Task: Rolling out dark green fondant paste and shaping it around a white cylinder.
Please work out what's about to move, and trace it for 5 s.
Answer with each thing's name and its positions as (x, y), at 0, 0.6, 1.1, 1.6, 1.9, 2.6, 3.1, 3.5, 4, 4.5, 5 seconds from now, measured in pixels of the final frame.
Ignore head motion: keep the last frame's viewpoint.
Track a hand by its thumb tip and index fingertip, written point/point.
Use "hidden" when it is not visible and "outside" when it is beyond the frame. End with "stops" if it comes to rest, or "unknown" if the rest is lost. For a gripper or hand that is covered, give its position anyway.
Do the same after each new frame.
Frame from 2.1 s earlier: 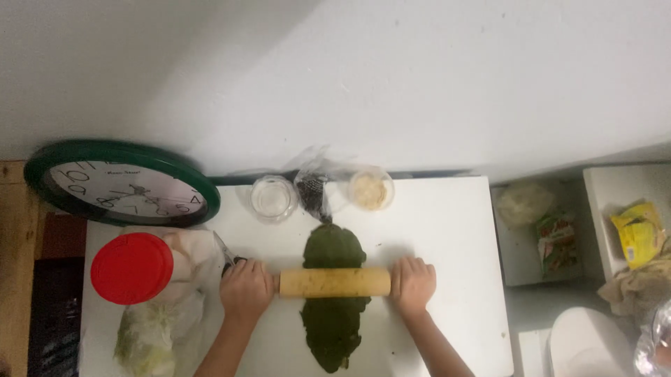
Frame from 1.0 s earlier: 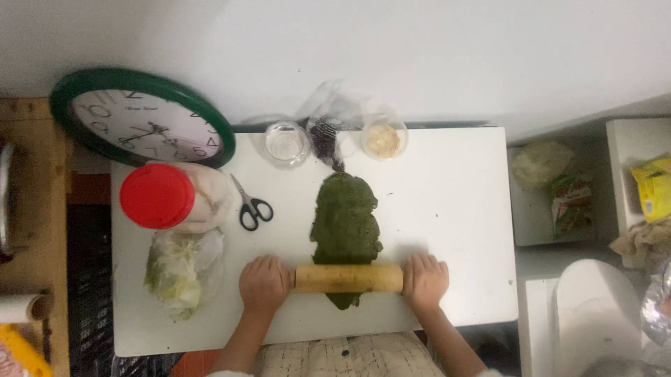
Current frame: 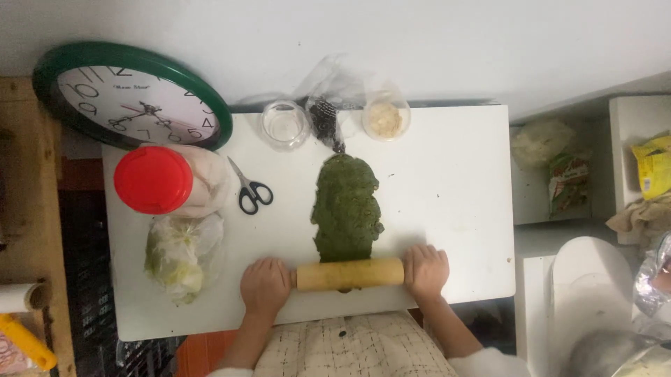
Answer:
wooden rolling pin: (349, 274) (350, 289) (348, 264) (350, 264) (350, 272) (345, 247) (349, 253) (345, 253) (346, 242) (347, 230) (343, 229)
left hand: (279, 261)/(277, 271) (283, 279)/(280, 288) (278, 251)/(276, 263) (280, 254)/(278, 264) (281, 253)/(278, 260) (275, 236)/(272, 248) (276, 242)/(274, 254) (276, 238)/(274, 246) (276, 227)/(275, 238) (275, 223)/(273, 233) (273, 214)/(272, 221)
right hand: (408, 247)/(410, 254) (407, 265)/(410, 272) (408, 236)/(410, 246) (410, 242)/(411, 252) (410, 244)/(411, 254) (404, 229)/(407, 238) (413, 231)/(415, 244) (406, 225)/(407, 235) (407, 217)/(408, 227) (406, 209)/(408, 218) (404, 202)/(405, 211)

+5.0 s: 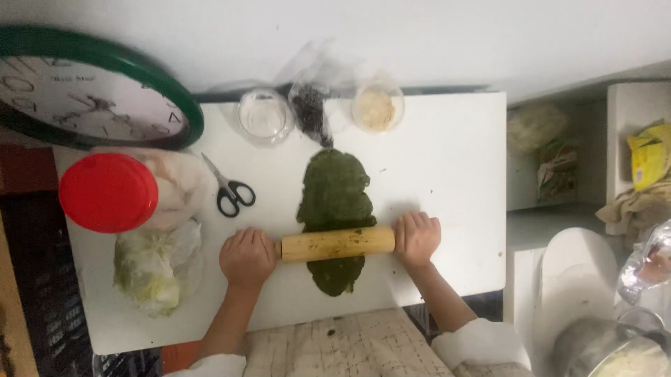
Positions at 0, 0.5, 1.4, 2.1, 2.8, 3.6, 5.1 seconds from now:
wooden rolling pin: (338, 244) (337, 230) (338, 215) (340, 215) (344, 222) (343, 232) (340, 202)
left hand: (263, 230)/(261, 236) (259, 218)/(257, 230) (262, 204)/(257, 215) (261, 196)/(257, 204) (265, 212)/(264, 223) (266, 213)/(263, 221) (263, 187)/(259, 201)
right hand: (402, 216)/(403, 224) (402, 203)/(404, 214) (404, 193)/(406, 201) (403, 187)/(405, 193) (408, 199)/(409, 209) (407, 205)/(407, 213) (405, 180)/(406, 190)

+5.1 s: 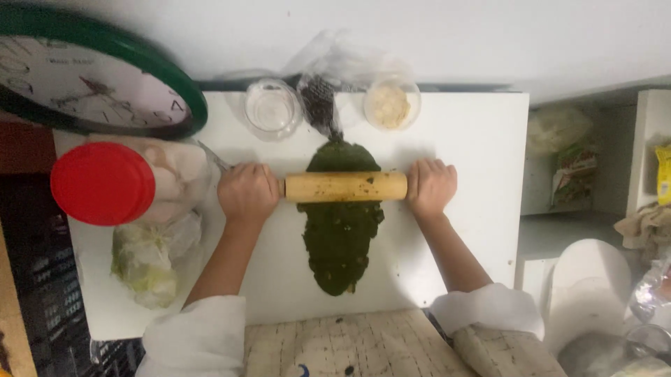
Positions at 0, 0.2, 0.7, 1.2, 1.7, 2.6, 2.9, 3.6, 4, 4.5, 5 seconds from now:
wooden rolling pin: (345, 186) (346, 192) (346, 209) (341, 253) (322, 275) (309, 292) (312, 288) (359, 258) (360, 200) (358, 163) (358, 160)
clear plastic bag with dark contents: (320, 94) (320, 94) (320, 94) (320, 94) (317, 82) (217, 192) (215, 186) stops
small plastic cup of beige flakes: (391, 105) (391, 105) (391, 105) (391, 105) (391, 105) (391, 105) (391, 105) (416, 98) (493, 91) stops
left hand: (265, 167)/(261, 181) (265, 175)/(260, 190) (265, 191)/(261, 205) (264, 239)/(261, 258) (236, 272)/(237, 293) (226, 293)/(226, 309) (230, 285)/(231, 301) (275, 245)/(275, 266) (278, 186)/(275, 211) (274, 145)/(269, 170) (275, 139)/(270, 160)
right hand: (415, 166)/(416, 177) (415, 169)/(416, 176) (417, 184)/(418, 192) (405, 224)/(409, 231) (335, 101)/(352, 87) (216, 250)/(211, 236) (245, 258)/(224, 251) (391, 117)/(433, 75) (457, 168)/(460, 163) (430, 134)/(431, 144) (435, 131)/(434, 138)

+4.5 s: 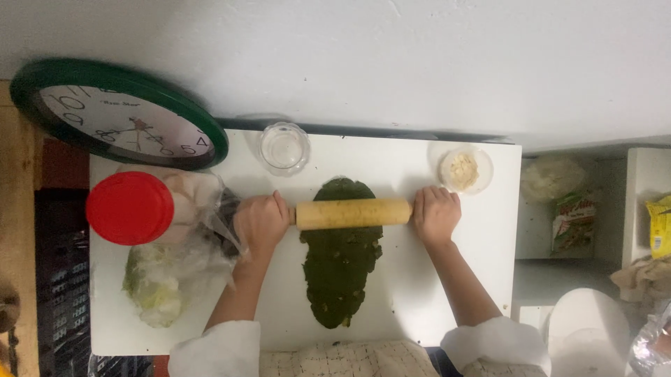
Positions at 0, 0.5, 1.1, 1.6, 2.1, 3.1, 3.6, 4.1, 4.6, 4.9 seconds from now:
wooden rolling pin: (353, 214) (353, 211) (356, 196) (355, 193) (353, 176) (357, 232) (350, 277) (341, 318) (319, 354) (314, 345)
left hand: (278, 194)/(271, 215) (279, 188)/(273, 206) (280, 177)/(273, 192) (274, 174)/(270, 188) (269, 161)/(267, 172) (283, 204)/(278, 213) (276, 252)/(271, 262) (269, 302)/(263, 320) (248, 327)/(243, 340) (240, 324)/(235, 339)
right hand: (420, 192)/(421, 200) (424, 190)/(424, 196) (425, 173)/(425, 182) (426, 167)/(426, 178) (425, 150)/(425, 161) (425, 220)/(424, 228) (419, 266)/(419, 273) (341, 265)/(352, 233) (285, 234)/(300, 202) (285, 219)/(303, 191)

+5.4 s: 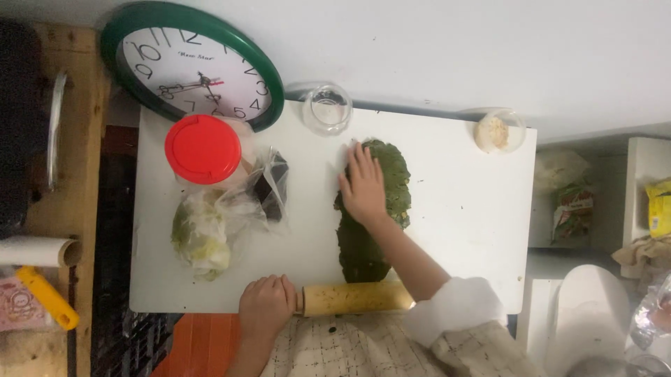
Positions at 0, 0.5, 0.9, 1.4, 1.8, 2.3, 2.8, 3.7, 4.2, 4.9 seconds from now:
wooden rolling pin: (358, 298) (356, 311) (354, 305) (348, 289) (362, 291) (364, 241) (371, 221) (397, 213) (393, 215) (365, 206)
left hand: (284, 278)/(280, 294) (285, 289)/(281, 306) (279, 284)/(277, 299) (275, 270)/(271, 288) (287, 281)/(283, 306) (328, 286)/(334, 306) (373, 288)/(362, 289) (397, 278)/(385, 277) (394, 275)/(382, 274) (358, 267)/(349, 272)
right hand: (342, 176)/(350, 150) (351, 214)/(344, 189) (354, 215)/(347, 188) (379, 178)/(401, 154) (430, 203)/(431, 189) (429, 181)/(423, 171) (372, 126)/(393, 125) (396, 121)/(406, 113) (392, 118)/(401, 112) (375, 108)/(386, 107)

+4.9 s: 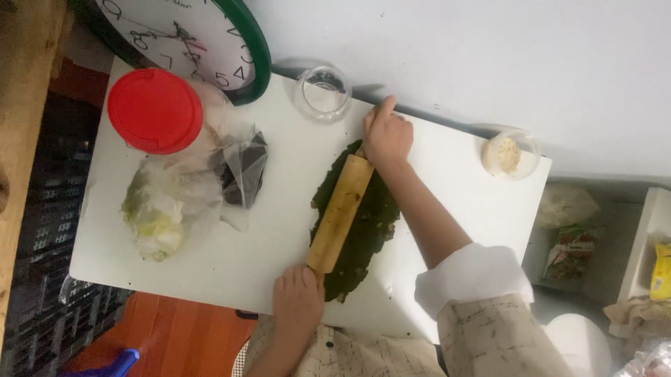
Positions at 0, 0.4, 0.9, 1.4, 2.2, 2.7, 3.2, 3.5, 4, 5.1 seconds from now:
wooden rolling pin: (340, 214) (339, 216) (337, 210) (335, 185) (327, 173) (347, 221) (358, 225) (358, 231) (367, 242) (346, 241)
left hand: (320, 277)/(309, 281) (314, 281)/(306, 281) (302, 272)/(293, 272) (292, 239)/(284, 238) (273, 229)/(264, 226) (282, 261)/(277, 251) (320, 287)/(311, 283) (323, 299)/(316, 297) (333, 306)/(324, 307) (321, 309)/(308, 309)
right hand: (369, 110)/(382, 111) (373, 114)/(385, 113) (387, 109)/(406, 105) (394, 89)/(414, 87) (400, 91)/(417, 96) (434, 164)/(442, 166) (415, 135)/(427, 131) (402, 138)/(412, 135) (403, 148)/(411, 145) (392, 138)/(399, 136)

